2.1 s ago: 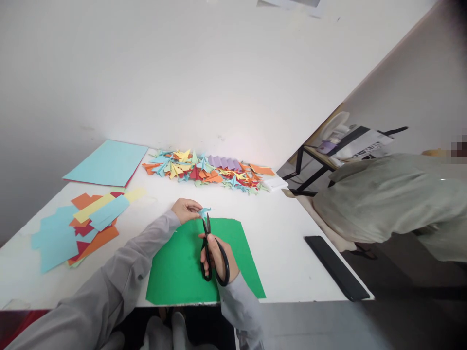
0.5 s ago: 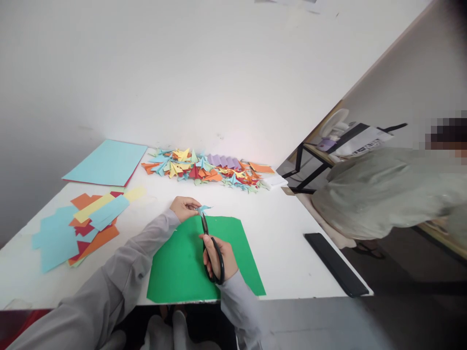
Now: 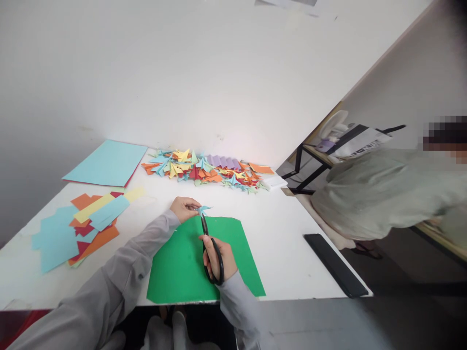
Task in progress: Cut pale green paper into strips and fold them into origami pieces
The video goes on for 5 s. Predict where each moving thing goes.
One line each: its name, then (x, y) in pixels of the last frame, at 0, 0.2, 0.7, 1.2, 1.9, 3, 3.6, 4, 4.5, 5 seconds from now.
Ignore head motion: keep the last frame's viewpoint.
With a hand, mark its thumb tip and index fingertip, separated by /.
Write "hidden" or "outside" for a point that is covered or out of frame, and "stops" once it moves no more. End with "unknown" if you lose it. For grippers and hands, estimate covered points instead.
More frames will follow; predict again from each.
black scissors: (209, 245) (209, 246) (209, 246) (222, 242) (228, 209) stops
small light blue origami piece: (204, 209) (204, 209) (203, 209) (200, 204) (194, 197) (195, 200) (195, 201) (195, 198) (191, 199) (189, 201)
left hand: (198, 213)/(202, 207) (199, 213)/(202, 207) (199, 213)/(202, 207) (202, 210)/(198, 203) (198, 201)/(195, 201) (199, 205)/(199, 199) (200, 204)/(200, 202) (198, 201)/(198, 198) (200, 202)/(196, 199) (198, 205)/(195, 199)
right hand: (204, 235)/(200, 248) (204, 234)/(199, 249) (203, 235)/(202, 252) (211, 232)/(217, 231) (209, 197)/(207, 193) (201, 202)/(199, 201) (199, 204)/(196, 203) stops

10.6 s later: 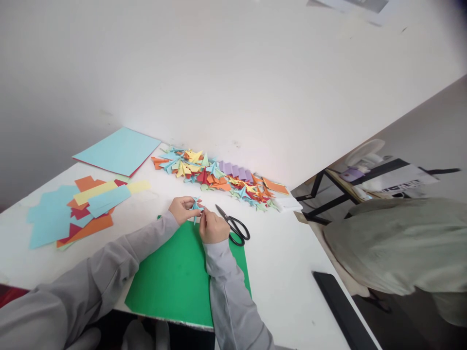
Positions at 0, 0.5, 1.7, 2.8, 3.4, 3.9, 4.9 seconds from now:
left hand: (203, 214)/(201, 202) (202, 212)/(199, 199) (202, 214)/(198, 202) (201, 205)/(195, 198) (201, 206)/(196, 199) (192, 191)/(195, 194) (202, 221)/(203, 213)
right hand: (204, 213)/(204, 208) (202, 215)/(200, 205) (203, 210)/(204, 216) (190, 216)/(193, 216) (186, 217)/(187, 219) (195, 213)/(195, 216) (207, 208)/(206, 210)

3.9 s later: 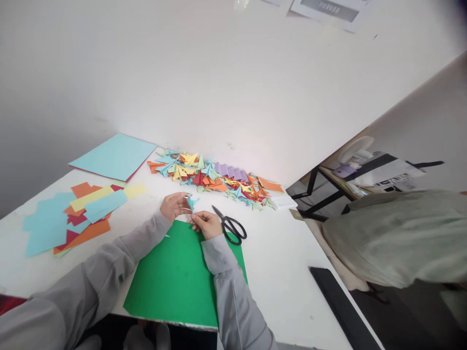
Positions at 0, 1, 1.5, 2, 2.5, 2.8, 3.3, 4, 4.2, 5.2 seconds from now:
small light blue origami piece: (191, 203) (191, 213) (192, 209) (188, 202) (189, 205) (191, 207) (196, 209) (196, 212) (194, 212) (189, 209)
left hand: (187, 193)/(191, 196) (198, 222)/(199, 214) (198, 219)/(198, 212) (196, 208)/(192, 204) (197, 211)/(195, 207) (197, 213)/(197, 209) (197, 212)/(197, 205) (200, 220)/(203, 212) (199, 218)/(202, 215) (195, 213)/(198, 210)
right hand: (191, 215)/(192, 218) (202, 209)/(202, 211) (203, 207)/(202, 211) (193, 214)/(192, 212) (194, 213)/(195, 213) (194, 213)/(196, 213) (196, 218)/(198, 215) (201, 214)/(203, 213) (200, 215)/(203, 214) (196, 215)/(200, 213)

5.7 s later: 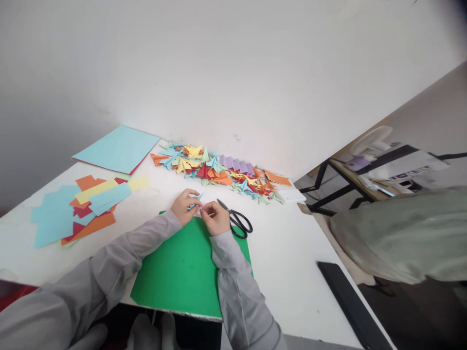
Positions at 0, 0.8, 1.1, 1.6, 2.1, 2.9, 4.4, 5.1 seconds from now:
right hand: (201, 210)/(202, 211) (203, 207)/(206, 209) (203, 208)/(202, 205) (202, 206)/(202, 208) (215, 201)/(212, 214) (207, 204)/(208, 202) (203, 205)/(202, 209) (208, 206)/(203, 206)

